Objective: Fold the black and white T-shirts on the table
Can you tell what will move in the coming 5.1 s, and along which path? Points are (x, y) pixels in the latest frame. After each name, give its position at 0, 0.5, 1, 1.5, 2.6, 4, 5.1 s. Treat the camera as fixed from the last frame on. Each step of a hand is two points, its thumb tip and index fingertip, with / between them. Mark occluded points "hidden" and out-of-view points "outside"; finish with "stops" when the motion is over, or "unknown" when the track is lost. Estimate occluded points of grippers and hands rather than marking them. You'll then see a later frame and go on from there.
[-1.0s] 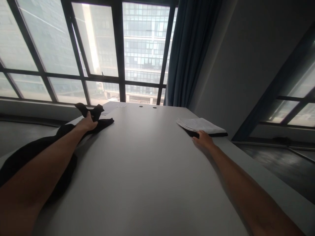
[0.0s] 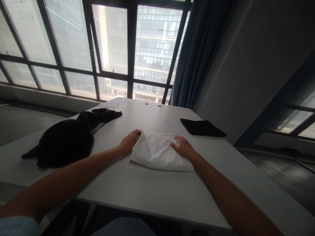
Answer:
white T-shirt: (158, 151) (158, 152) (148, 135) (147, 147) (105, 118) (83, 122) (83, 122)
black T-shirt with pink lettering: (203, 128) (203, 128) (203, 128) (203, 128) (203, 128) (158, 147) (135, 109)
left hand: (141, 143)/(142, 135) (134, 139)/(138, 139) (115, 110)/(115, 113) (128, 140)/(127, 135) (111, 116)/(106, 111) (146, 143)/(155, 136) (87, 93)/(87, 95)
right hand: (172, 144)/(174, 136) (177, 138)/(175, 138) (188, 130)/(187, 129) (180, 145)/(183, 135) (188, 134)/(192, 129) (165, 135)/(158, 135) (179, 113)/(182, 121)

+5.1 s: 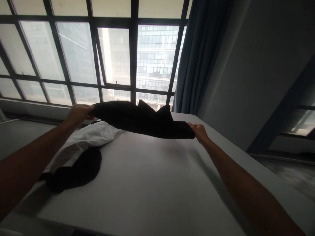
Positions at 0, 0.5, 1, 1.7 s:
black T-shirt with pink lettering: (143, 121) (125, 125) (89, 134) (80, 135)
right hand: (187, 122)/(191, 129) (165, 96)/(164, 103) (146, 153)/(145, 148) (178, 160)/(175, 154)

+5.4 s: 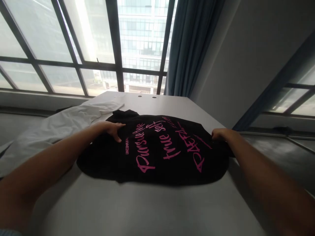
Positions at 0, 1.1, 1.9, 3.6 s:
black T-shirt with pink lettering: (157, 149) (156, 157) (159, 151) (161, 137)
left hand: (121, 141)/(126, 124) (135, 102)/(130, 97) (131, 122)/(128, 117) (111, 142)/(111, 136)
right hand: (209, 140)/(210, 139) (192, 117)/(193, 116) (178, 125)/(183, 121) (220, 151)/(218, 146)

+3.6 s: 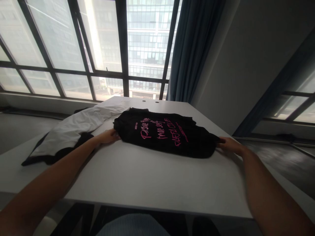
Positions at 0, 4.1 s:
black T-shirt with pink lettering: (162, 133) (160, 142)
left hand: (121, 136)/(120, 133) (96, 146)/(112, 148)
right hand: (213, 146)/(212, 143) (222, 133)/(226, 144)

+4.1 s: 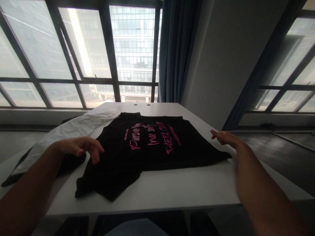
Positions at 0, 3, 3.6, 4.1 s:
black T-shirt with pink lettering: (150, 144) (148, 148) (147, 138) (146, 139)
right hand: (208, 129)/(213, 139) (177, 120)/(180, 119) (188, 140)/(189, 135) (215, 149)/(203, 139)

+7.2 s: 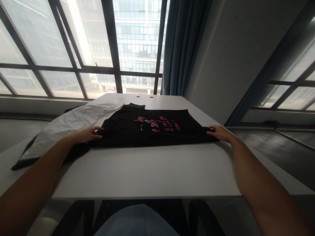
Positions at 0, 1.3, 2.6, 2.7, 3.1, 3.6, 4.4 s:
right hand: (205, 131)/(205, 129) (204, 131)/(200, 129) (188, 130)/(186, 128) (188, 130)/(186, 128) (187, 130)/(186, 127) (193, 127)/(192, 124) (183, 125)/(182, 122)

